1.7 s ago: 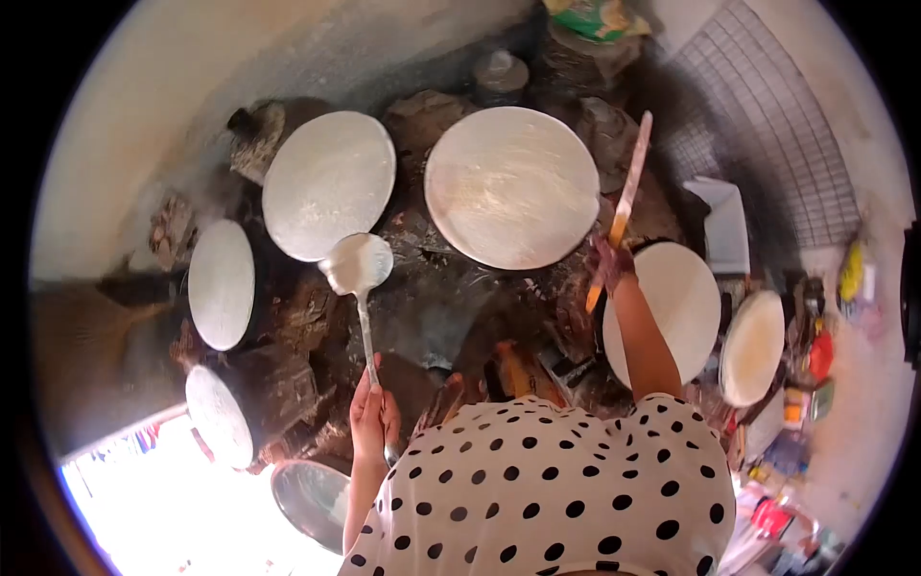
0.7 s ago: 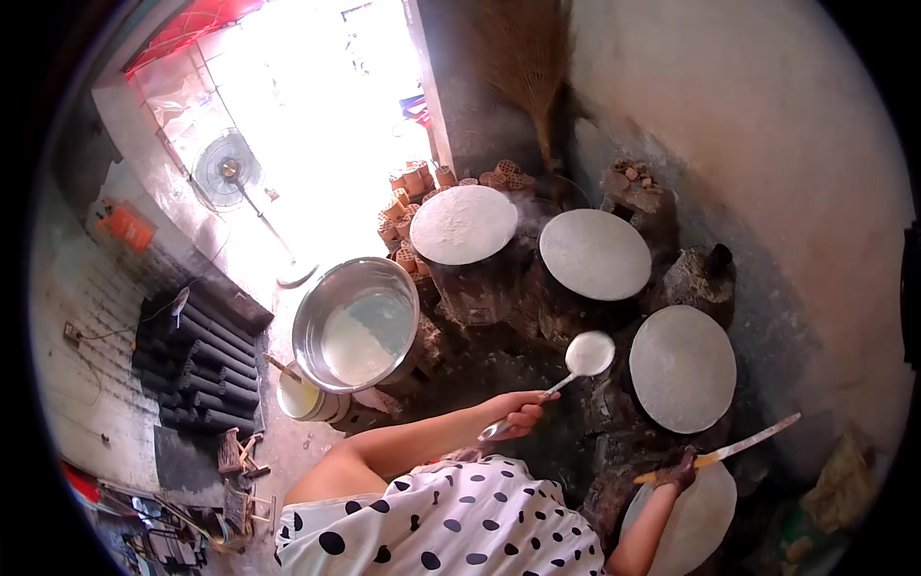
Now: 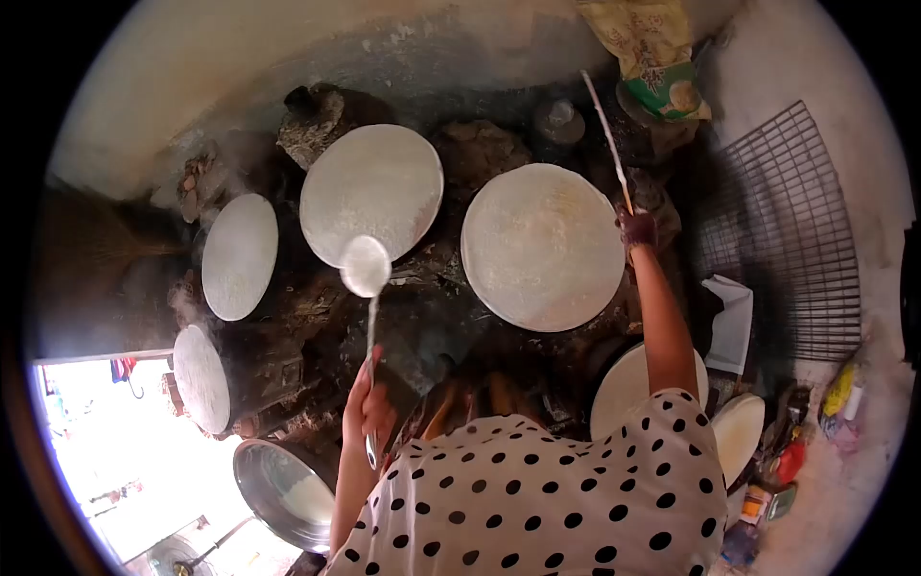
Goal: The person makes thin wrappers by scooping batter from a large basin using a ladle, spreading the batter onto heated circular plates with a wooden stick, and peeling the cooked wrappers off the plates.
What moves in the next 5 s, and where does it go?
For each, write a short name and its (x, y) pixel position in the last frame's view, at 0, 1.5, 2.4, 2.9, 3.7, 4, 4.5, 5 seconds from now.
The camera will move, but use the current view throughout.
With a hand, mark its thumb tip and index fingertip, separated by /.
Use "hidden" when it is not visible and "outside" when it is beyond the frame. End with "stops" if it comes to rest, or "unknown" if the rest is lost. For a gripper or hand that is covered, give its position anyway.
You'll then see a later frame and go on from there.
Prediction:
long metal ladle: (373, 317) (402, 331) (579, 413) (509, 439) (337, 482) (325, 540) (294, 527) (293, 521)
flat wooden spreading stick: (620, 173) (641, 274) (725, 430) (677, 377) (534, 331) (399, 416) (318, 513) (320, 522)
thin round wrapper: (543, 246) (548, 256) (735, 449) (727, 443) stops
left hand: (360, 377)/(375, 353) (384, 375)/(396, 354) (544, 447)/(558, 431) (476, 466)/(499, 453) (342, 509)/(346, 494) (337, 551)/(331, 539) (301, 534)/(303, 529) (296, 534)/(299, 527)
right hand: (618, 205)/(622, 215) (616, 291)/(620, 298) (724, 459)/(723, 457) (672, 416)/(669, 402) (540, 381)/(549, 385) (435, 430)/(427, 418) (322, 521)/(318, 506) (329, 528)/(323, 518)

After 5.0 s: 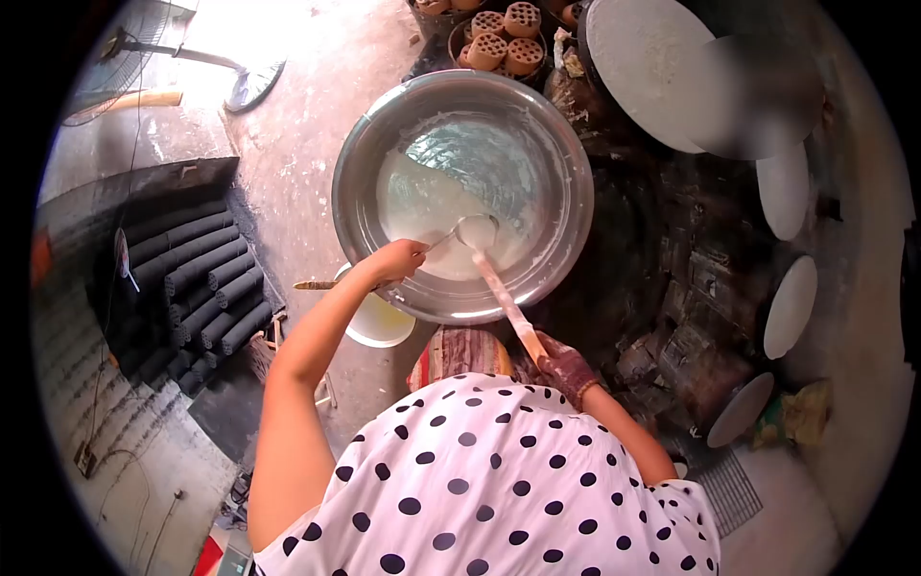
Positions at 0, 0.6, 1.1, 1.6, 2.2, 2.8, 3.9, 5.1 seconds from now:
long metal ladle: (448, 238) (468, 274) (383, 506) (387, 304) (634, 361) (757, 460) (790, 412) (787, 405)
flat wooden spreading stick: (515, 317) (518, 333) (518, 439) (546, 323) (629, 387) (683, 486) (717, 442) (739, 436)
left hand: (426, 255)/(432, 248) (458, 283)/(467, 281) (367, 527)/(381, 495) (372, 328)/(395, 315) (610, 373)/(621, 365) (751, 460)/(747, 456) (782, 406)/(787, 404) (786, 402)/(782, 400)
right hand: (539, 351)/(535, 326) (527, 353)/(526, 327) (549, 466)/(547, 447) (564, 361)/(569, 347) (609, 424)/(632, 418) (650, 497)/(659, 499) (711, 438)/(709, 437) (724, 446)/(723, 440)

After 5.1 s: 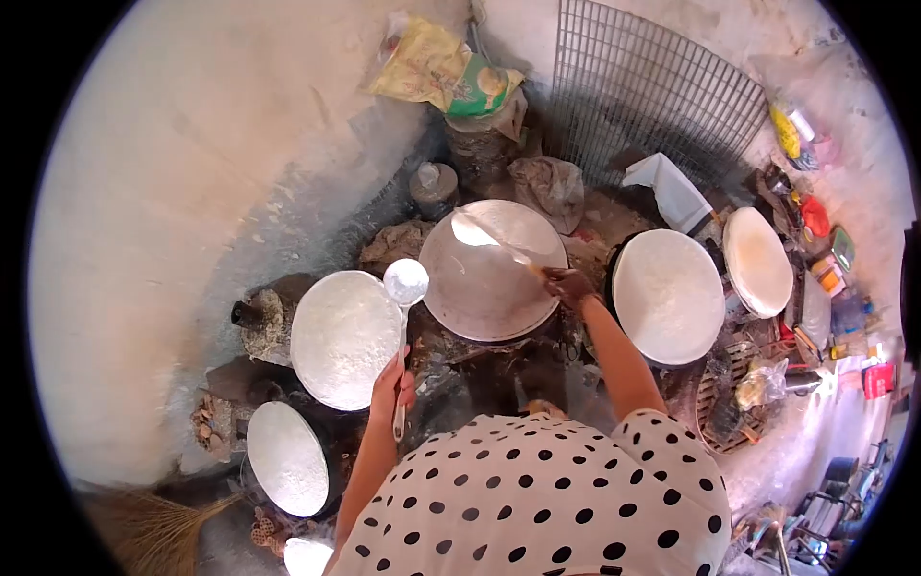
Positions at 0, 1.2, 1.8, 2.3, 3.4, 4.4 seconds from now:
long metal ladle: (403, 328) (421, 370) (415, 377) (429, 414) (389, 469) (388, 458)
flat wooden spreading stick: (518, 256) (500, 266) (493, 255) (504, 288) (502, 333) (514, 340)
left hand: (399, 362)/(407, 348) (422, 404)/(427, 388) (422, 410)/(425, 395) (439, 445)/(440, 429) (392, 498)/(399, 485) (388, 490)/(396, 476)
right hand: (547, 281)/(542, 278) (538, 279)/(534, 271) (537, 264)/(527, 255) (556, 279)/(543, 269) (490, 376)/(496, 382) (523, 375)/(524, 377)

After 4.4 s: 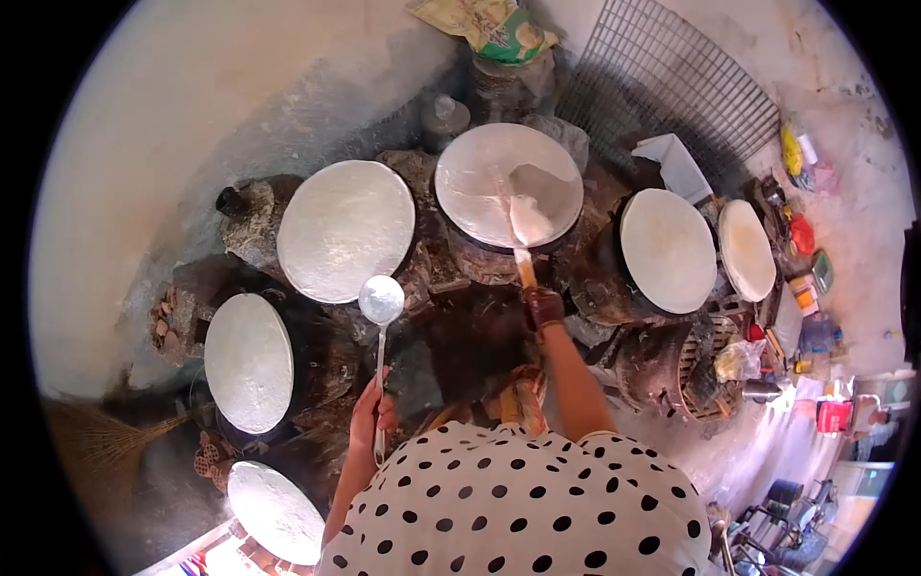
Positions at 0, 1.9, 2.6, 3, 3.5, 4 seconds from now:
long metal ladle: (381, 348) (484, 300) (491, 222) (492, 211) (440, 308) (537, 311)
flat wooden spreading stick: (521, 256) (553, 213) (571, 227) (544, 225) (512, 260) (563, 337)
left hand: (376, 388)/(386, 373) (478, 341)/(481, 326) (495, 247)/(500, 246) (489, 237)/(498, 230) (435, 333)/(443, 323) (511, 357)/(520, 345)
right hand: (525, 293)/(524, 296) (568, 243)/(568, 238) (599, 271)/(599, 253) (558, 265)/(552, 252) (536, 274)/(536, 264) (578, 371)/(580, 360)

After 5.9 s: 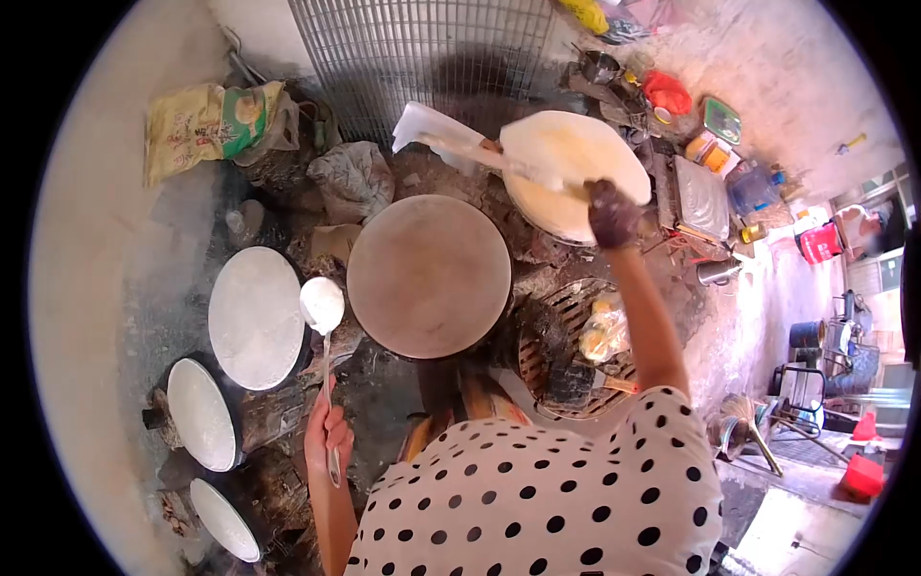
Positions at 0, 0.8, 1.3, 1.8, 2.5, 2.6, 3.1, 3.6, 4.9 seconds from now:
long metal ladle: (327, 360) outside outside outside outside outside outside outside (344, 575)
flat wooden spreading stick: (530, 171) (355, 446) outside outside outside outside outside outside (392, 522)
left hand: (320, 400)/(330, 379) outside outside outside outside outside outside outside outside/(364, 575)
right hand: (598, 194)/(593, 184) (411, 458)/(411, 451) outside outside outside outside outside outside (445, 523)/(425, 521)

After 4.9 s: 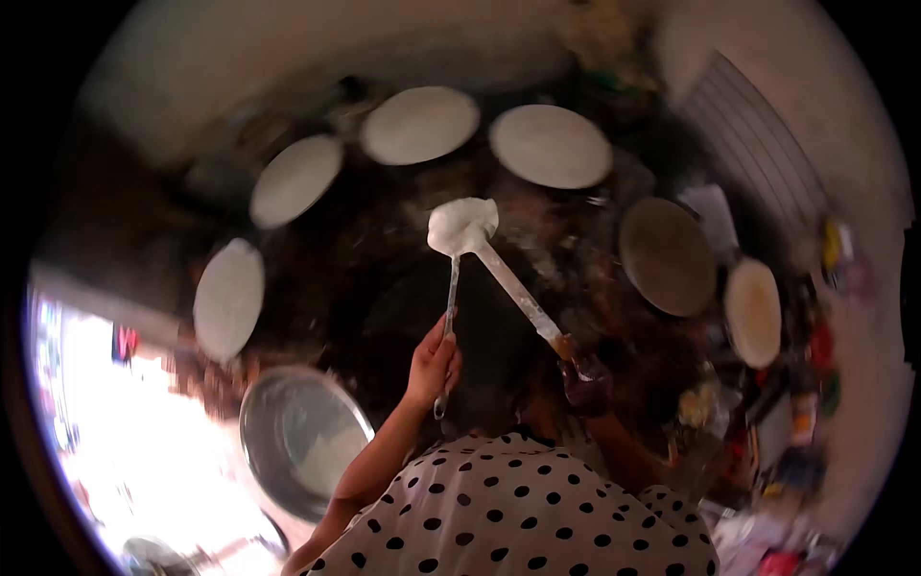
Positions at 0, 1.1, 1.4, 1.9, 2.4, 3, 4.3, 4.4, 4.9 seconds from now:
long metal ladle: (453, 285) (707, 254) (697, 227) (659, 173) (623, 187) (619, 195) (604, 209) (604, 210) (592, 221)
flat wooden spreading stick: (534, 315) (691, 327) (685, 292) (679, 302) (687, 278) (699, 279) (668, 261) (687, 263) (674, 255)
left hand: (453, 334)/(456, 311) (697, 257)/(698, 260) (682, 230)/(684, 225) (640, 178)/(646, 181) (604, 190)/(610, 197) (603, 202)/(609, 206) (589, 218)/(596, 222) (589, 217)/(595, 222) (579, 231)/(583, 233)
right hand: (563, 364)/(568, 340) (674, 349)/(687, 344) (656, 313)/(665, 311) (656, 306)/(661, 307) (672, 298)/(678, 293) (685, 293)/(690, 295) (676, 295)/(681, 285) (683, 292)/(689, 282) (686, 291)/(690, 280)

